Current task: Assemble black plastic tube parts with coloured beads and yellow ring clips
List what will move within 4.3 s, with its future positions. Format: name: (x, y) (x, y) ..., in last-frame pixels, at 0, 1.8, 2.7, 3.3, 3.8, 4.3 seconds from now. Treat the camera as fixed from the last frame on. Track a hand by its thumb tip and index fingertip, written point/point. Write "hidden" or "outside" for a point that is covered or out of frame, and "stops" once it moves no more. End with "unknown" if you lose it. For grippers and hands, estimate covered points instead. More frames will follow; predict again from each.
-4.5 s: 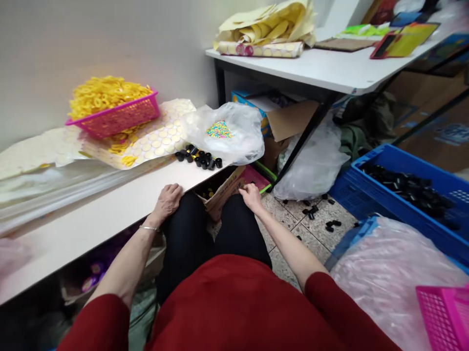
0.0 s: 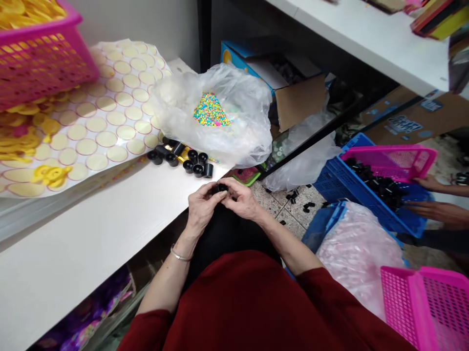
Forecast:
pink basket of black tube parts: (388, 168) (388, 168) (388, 168) (388, 168) (388, 168) (433, 204)
black plastic tube part: (220, 188) (193, 150) (212, 114) (215, 109) hidden hidden
left hand: (226, 192)/(218, 183) (201, 156)/(196, 147) (222, 121)/(221, 116) (227, 113)/(220, 110) unknown
right hand: (223, 199)/(217, 184) (216, 128)/(211, 131) (214, 114)/(210, 117) (217, 115)/(214, 111) (227, 155)/(227, 149) outside/(446, 249)

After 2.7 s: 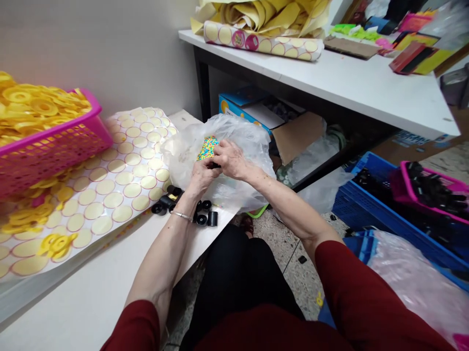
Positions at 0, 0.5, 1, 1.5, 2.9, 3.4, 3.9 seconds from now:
pink basket of black tube parts: (434, 193) (434, 193) (434, 193) (467, 254) outside outside (58, 341)
black plastic tube part: hidden hidden hidden hidden hidden (210, 239) (205, 217)
right hand: (215, 163)/(211, 165) (218, 160)/(215, 157) (230, 205)/(230, 198) outside outside/(170, 342) outside/(140, 323) (201, 222)/(206, 210)

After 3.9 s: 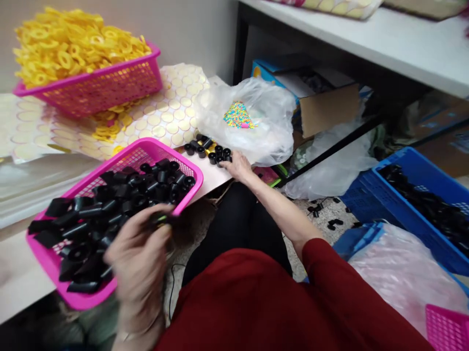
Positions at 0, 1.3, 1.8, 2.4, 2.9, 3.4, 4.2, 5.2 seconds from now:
small pink scoop: (245, 125) (245, 125) (245, 125) (238, 126) (250, 122) hidden hidden (234, 149)
black plastic tube part: (226, 154) (243, 142) (235, 156) (234, 157) (240, 139) (238, 139) (239, 138) (219, 171)
right hand: (221, 162)/(227, 155) (240, 150)/(242, 141) (245, 123)/(243, 124) (239, 129)/(238, 130) (248, 123)/(248, 118) unknown

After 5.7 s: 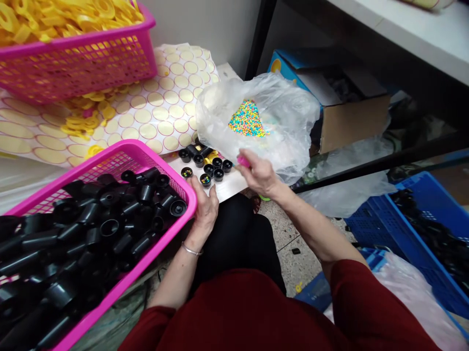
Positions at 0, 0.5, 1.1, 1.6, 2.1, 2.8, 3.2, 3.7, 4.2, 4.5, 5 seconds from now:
small pink scoop: (242, 160) (250, 145) (259, 130) hidden hidden (243, 130) (255, 126) (259, 135) (243, 175) (248, 157) (253, 144)
black plastic tube part: (205, 179) (197, 179) (187, 179) stops
black plastic tube part: (227, 166) (227, 166) (232, 170) (238, 175) (234, 176) (204, 179) stops
black plastic tube part: (218, 175) (218, 175) (218, 175) (218, 175) (218, 175) (218, 175) (228, 174) (238, 174) (238, 178) (235, 177) (221, 173)
black plastic tube part: hidden hidden hidden (207, 168) (207, 168) (207, 168) (207, 168) (207, 168) (207, 168) (207, 168) (221, 161)
left hand: (214, 184)/(198, 173) (223, 174)/(218, 168) (236, 173)/(234, 166) (242, 179)/(233, 158) (239, 178)/(229, 159) (218, 179)/(209, 171) (234, 165)/(229, 155) (242, 173)/(236, 170) (242, 177)/(238, 171) (240, 179)/(235, 174) (228, 167)/(220, 164)
right hand: (239, 162)/(234, 153) (251, 129)/(249, 129) (257, 135)/(259, 131) (244, 172)/(240, 175) (241, 170)/(236, 173) (243, 132)/(242, 132) (251, 131)/(252, 127) (255, 143)/(257, 137) (245, 172)/(242, 176) (247, 156)/(244, 157) unknown

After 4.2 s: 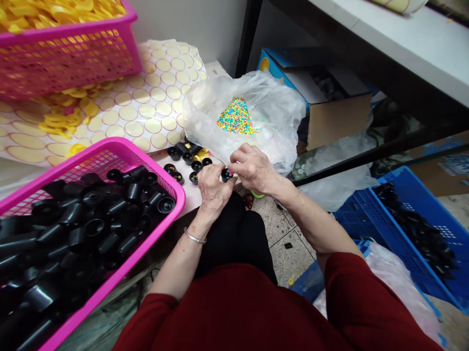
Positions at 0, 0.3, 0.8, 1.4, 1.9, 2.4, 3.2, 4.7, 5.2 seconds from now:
pink basket of black tube parts: (81, 234) (81, 234) (81, 234) (81, 234) (81, 234) (81, 234) (7, 284) (21, 243) (21, 243)
small pink scoop: (231, 172) (236, 154) (240, 142) (245, 127) (245, 131) (244, 135) (232, 133) (238, 127) (235, 126)
black plastic tube part: (226, 175) (223, 174) (209, 172) (188, 170) stops
black plastic tube part: (196, 166) (196, 166) (209, 159) (227, 149) (236, 141) (235, 155) (214, 198) hidden hidden
left hand: (231, 174)/(227, 168) (229, 177)/(225, 172) (218, 165)/(210, 162) (230, 153)/(222, 135) (236, 144)/(231, 127) (237, 158)/(231, 147) (165, 232)/(169, 219) (194, 166)/(189, 166) (194, 163)/(191, 155)
right hand: (234, 169)/(231, 173) (236, 153)/(232, 155) unknown

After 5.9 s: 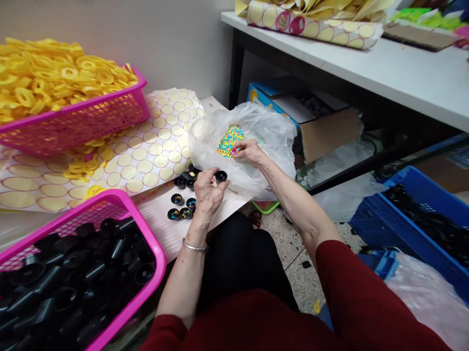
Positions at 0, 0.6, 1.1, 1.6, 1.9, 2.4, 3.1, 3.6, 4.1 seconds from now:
small pink scoop: (234, 152) (238, 150) (237, 149) (233, 166) (230, 180) (229, 183) (240, 151) (237, 153) (232, 155)
black plastic tube part: (221, 176) (221, 180) (221, 177) (224, 182) (224, 183) (226, 185) (218, 191) (212, 196) hidden
black plastic tube part: hidden (192, 185) (192, 185) (192, 185) (192, 185) (192, 185) (192, 185) (205, 177) (219, 168)
left hand: (225, 180)/(220, 170) (225, 183)/(223, 174) (225, 180)/(222, 172) (227, 187)/(227, 180) (228, 188)/(227, 179) (232, 190)/(231, 181) (213, 199)/(215, 195) (195, 187)/(197, 184) (220, 174)/(222, 163)
right hand: (232, 154)/(232, 151) (236, 153)/(233, 153) (234, 152)/(234, 148) (230, 181)/(226, 184) (228, 178)/(226, 181) (232, 182)/(225, 185) (242, 152)/(240, 153) (233, 156)/(231, 156) (231, 158)/(231, 153)

